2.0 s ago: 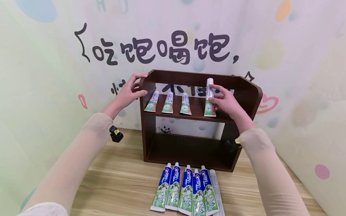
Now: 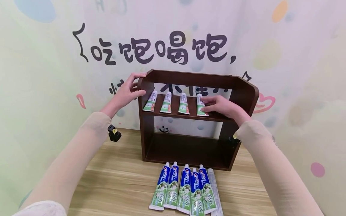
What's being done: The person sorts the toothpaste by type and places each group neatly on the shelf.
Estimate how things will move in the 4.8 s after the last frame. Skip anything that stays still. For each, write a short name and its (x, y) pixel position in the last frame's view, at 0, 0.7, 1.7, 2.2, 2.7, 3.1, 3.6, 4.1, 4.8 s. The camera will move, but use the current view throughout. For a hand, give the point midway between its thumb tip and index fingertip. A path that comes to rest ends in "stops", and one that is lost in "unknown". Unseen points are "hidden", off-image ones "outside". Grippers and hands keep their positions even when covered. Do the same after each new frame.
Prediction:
right hand: (200, 103) (200, 104) (200, 102) (202, 106) (205, 104) (210, 102) (213, 118) (212, 139) (211, 168)

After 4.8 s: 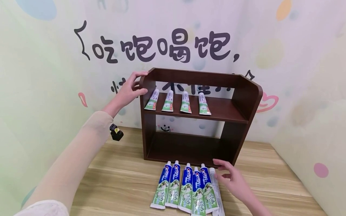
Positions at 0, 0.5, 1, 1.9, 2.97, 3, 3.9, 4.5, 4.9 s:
white and green toothpaste tube: (216, 191) (216, 191) (217, 192) (222, 192) (231, 191) (231, 191) (230, 191) (229, 189) (230, 179)
right hand: (213, 167) (212, 179) (211, 183) (213, 183) (223, 182) (223, 182) (223, 181) (221, 179) (222, 170)

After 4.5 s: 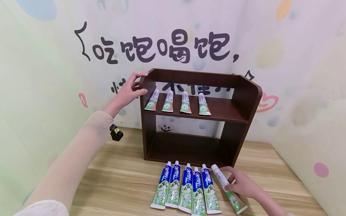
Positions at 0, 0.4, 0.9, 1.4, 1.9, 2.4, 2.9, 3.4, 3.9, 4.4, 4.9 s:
white and green toothpaste tube: (229, 189) (230, 179) (233, 164) (237, 147) (237, 126) (232, 109) (228, 98) (225, 99) (222, 100) (222, 105) (222, 106)
right hand: (221, 179) (222, 170) (225, 154) (231, 136) (233, 116) (228, 100) (225, 88) (222, 92) (219, 97) (219, 102) (219, 104)

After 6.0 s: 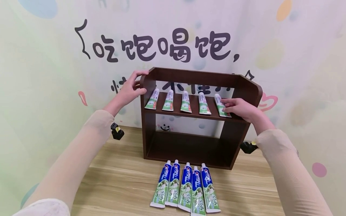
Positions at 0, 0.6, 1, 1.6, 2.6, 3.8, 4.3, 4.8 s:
right hand: (220, 105) (220, 105) (220, 105) (220, 105) (222, 115) (210, 150) (207, 159) (206, 167)

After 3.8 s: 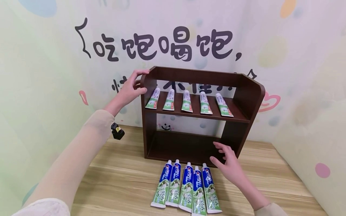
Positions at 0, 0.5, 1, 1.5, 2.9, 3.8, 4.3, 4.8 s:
blue and green toothpaste tube: (210, 189) (210, 189) (210, 189) (210, 189) (209, 189) (209, 189) (212, 186) (210, 177)
right hand: (211, 150) (209, 160) (207, 167) (206, 174) (204, 176) (205, 176) (207, 173) (205, 165)

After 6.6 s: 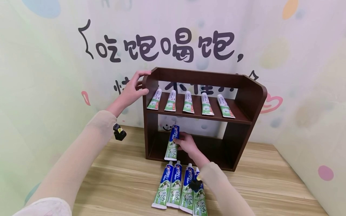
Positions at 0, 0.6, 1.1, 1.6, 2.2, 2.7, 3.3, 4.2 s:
blue and green toothpaste tube: (173, 142) (164, 137) (162, 137) (160, 141) (160, 143) stops
right hand: (174, 136) (168, 133) (164, 134) (163, 138) (162, 140) (161, 142) (159, 144) (159, 144)

